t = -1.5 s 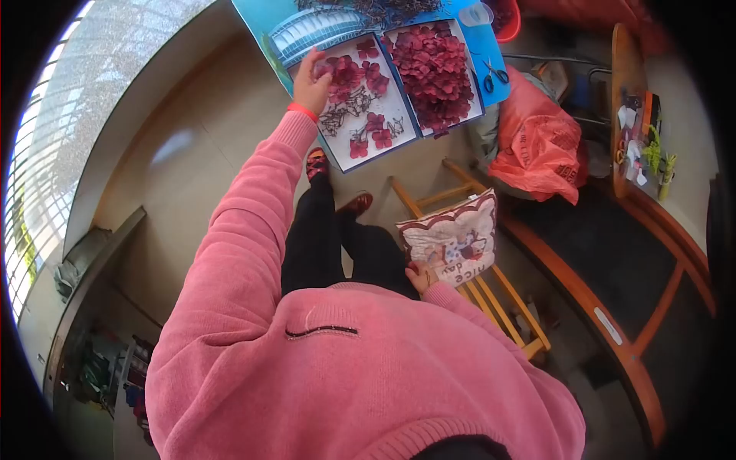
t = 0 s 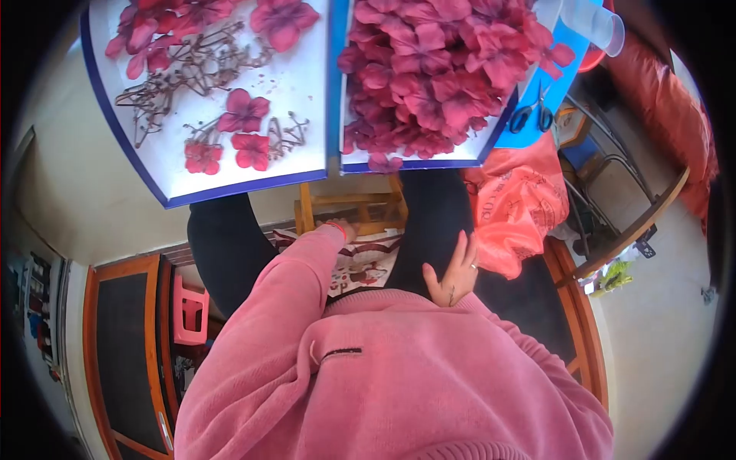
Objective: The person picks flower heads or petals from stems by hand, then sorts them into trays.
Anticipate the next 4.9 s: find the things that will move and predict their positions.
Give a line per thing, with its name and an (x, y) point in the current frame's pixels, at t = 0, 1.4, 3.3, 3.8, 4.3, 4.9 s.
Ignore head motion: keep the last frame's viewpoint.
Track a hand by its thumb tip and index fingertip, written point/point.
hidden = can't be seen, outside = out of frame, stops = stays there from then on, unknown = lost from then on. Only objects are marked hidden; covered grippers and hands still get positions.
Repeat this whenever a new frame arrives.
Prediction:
left hand: (361, 227)/(346, 223) (349, 187)/(340, 167) outside outside outside outside
right hand: (428, 266)/(467, 233) (437, 205)/(481, 193) (393, 249)/(402, 215) (404, 227)/(413, 200) (418, 216)/(427, 193) (464, 248)/(466, 221)

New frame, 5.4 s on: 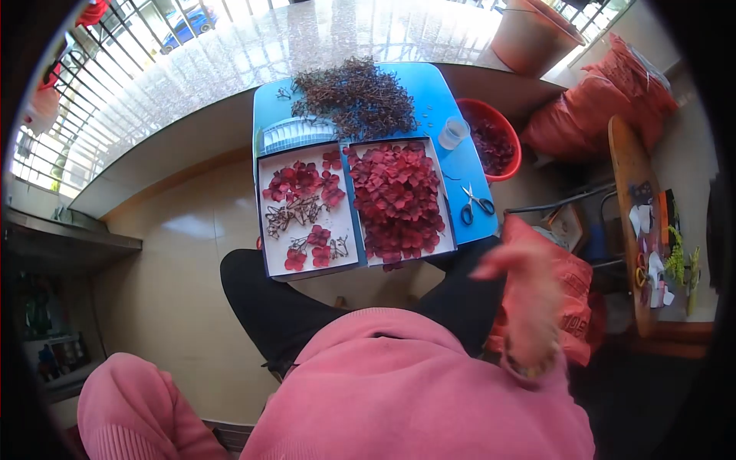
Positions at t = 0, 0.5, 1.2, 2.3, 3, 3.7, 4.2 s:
dark red fabric flower: (392, 263) (390, 266) (383, 261) (296, 251) (319, 245) (333, 249) (328, 248)
small brown branched stem: (338, 246) (338, 246) (338, 246) (338, 246) (336, 242) (343, 244) (347, 265)
right hand: (499, 279)/(487, 258) (400, 264)/(398, 272) (392, 271)/(386, 256) (339, 248)/(342, 238) (339, 246)/(341, 235) (349, 251)/(348, 247) (356, 272)/(355, 265)

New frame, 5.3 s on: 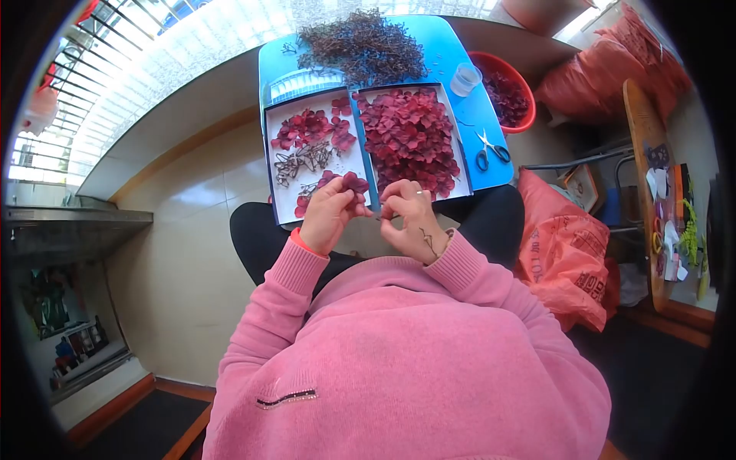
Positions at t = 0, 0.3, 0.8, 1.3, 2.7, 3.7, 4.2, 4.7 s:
dark red fabric flower: (354, 184) (347, 187) (371, 195) (379, 208) (370, 218) (379, 240) (384, 226) (387, 223)
left hand: (351, 189)/(360, 181) (350, 192)/(349, 181) (370, 204)/(359, 185) (373, 203)/(376, 203) (346, 201)/(345, 194) (364, 234)/(360, 232) (332, 193)/(324, 198) (311, 182)/(311, 185)
right hand: (388, 221)/(392, 219) (385, 232)/(382, 227) (384, 216)/(385, 215) (390, 210)/(391, 208) (379, 217)/(376, 211) (373, 238)/(375, 240) (380, 231)/(382, 229) (385, 226)/(388, 224)

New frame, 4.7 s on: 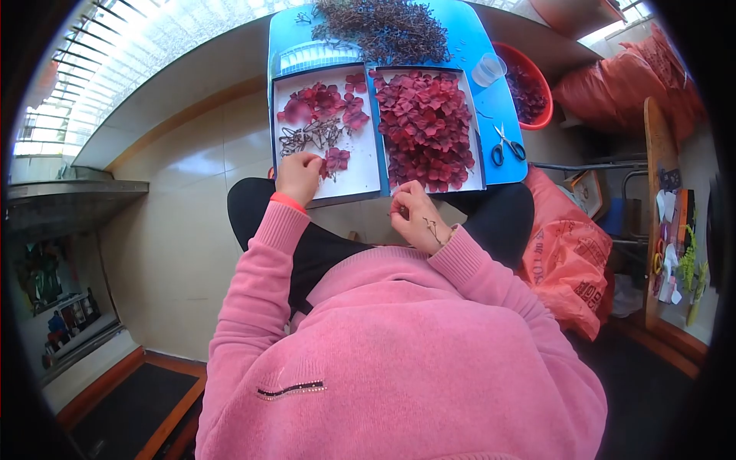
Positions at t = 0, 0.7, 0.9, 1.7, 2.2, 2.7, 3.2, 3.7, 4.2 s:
small brown branched stem: hidden hidden (378, 195) (408, 188) (408, 196) hidden hidden hidden hidden
dark red fabric flower: (325, 168) (323, 146) (355, 167) (377, 184) (386, 178) (392, 187) (393, 200) stops
left hand: (319, 160)/(318, 164) (313, 147)/(316, 149) (341, 163)/(347, 164) (372, 178)/(375, 179) (378, 193)/(382, 188) (386, 203)/(386, 197) (388, 212)/(388, 206) (384, 219)/(391, 214) (388, 223)/(393, 215)
right hand: (395, 214)/(398, 213) (385, 207)/(388, 207) (382, 201)/(383, 201) (391, 191)/(392, 190) (392, 193)/(393, 187) (396, 198)/(396, 190) (400, 205)/(401, 198) stops

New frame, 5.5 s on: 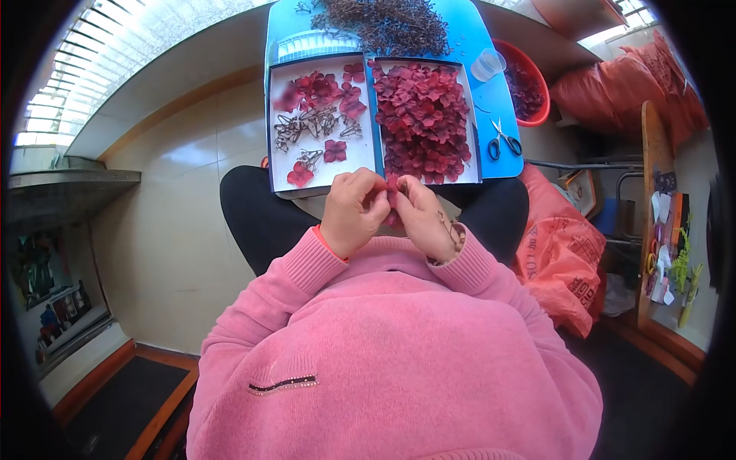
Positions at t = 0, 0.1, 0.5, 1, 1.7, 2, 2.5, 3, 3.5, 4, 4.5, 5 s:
dark red fabric flower: (393, 219) (398, 220) (396, 222) (385, 226) (394, 229) (388, 231) (387, 232) (389, 235) (389, 240) (390, 236) (385, 234) (385, 233)
dark red fabric flower: (390, 186) (388, 192) (392, 192) (387, 199) (389, 202) (389, 203) (388, 202) (391, 205) (390, 208) (387, 207) (385, 200) (389, 200)
left hand: (381, 195)/(381, 190) (380, 197)/(380, 192) (377, 198)/(381, 194) (375, 201)/(376, 193) (378, 200)/(378, 192) (378, 204)/(381, 195) (374, 200)/(377, 195) (375, 207)/(379, 200) stops
right hand: (390, 190)/(386, 195) (393, 185)/(386, 196) (387, 188)/(384, 196) (389, 192)/(381, 194) (391, 192)/(385, 198) (393, 195)/(389, 205) (388, 198)/(383, 207) (394, 200)/(386, 207) (392, 203)/(383, 207) (389, 200)/(384, 207) (383, 205)/(380, 208) (385, 204)/(381, 205)

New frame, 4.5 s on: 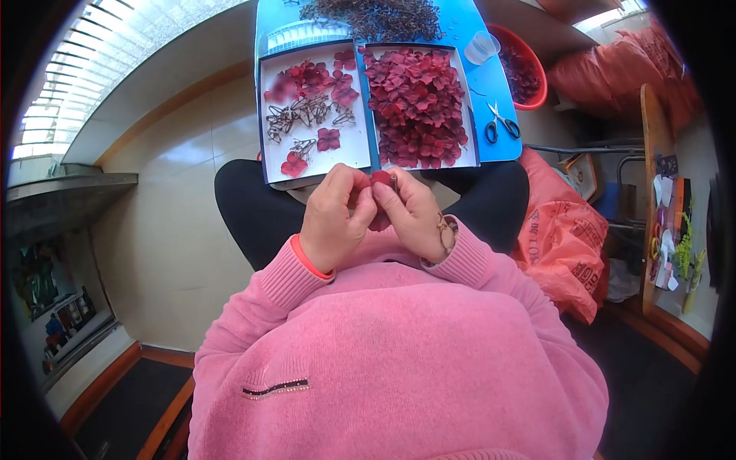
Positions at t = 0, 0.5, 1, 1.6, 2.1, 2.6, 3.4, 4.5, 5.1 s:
dark red fabric flower: (379, 220) (379, 219) (378, 216) (384, 216) (386, 224) (381, 231) (385, 223) (376, 214) (371, 204)
dark red fabric flower: (378, 184) (382, 184) (382, 182) (386, 186) (384, 193) (377, 203) (381, 197) (345, 176) (361, 184)
left hand: (368, 192)/(365, 190) (368, 189)/(367, 188) (370, 185)/(370, 181) (370, 198)/(373, 187) (366, 196)/(368, 191) (365, 207)/(364, 204) (368, 195)/(372, 193) (331, 170)/(334, 162) (348, 178)/(352, 173)
right hand: (376, 190)/(373, 193) (378, 189)/(375, 190) (380, 182)/(375, 184) (388, 183)/(380, 185) (385, 192)/(378, 195) (379, 202)/(380, 208) (387, 193)/(389, 198) (378, 194)/(378, 194) (377, 189)/(377, 190)

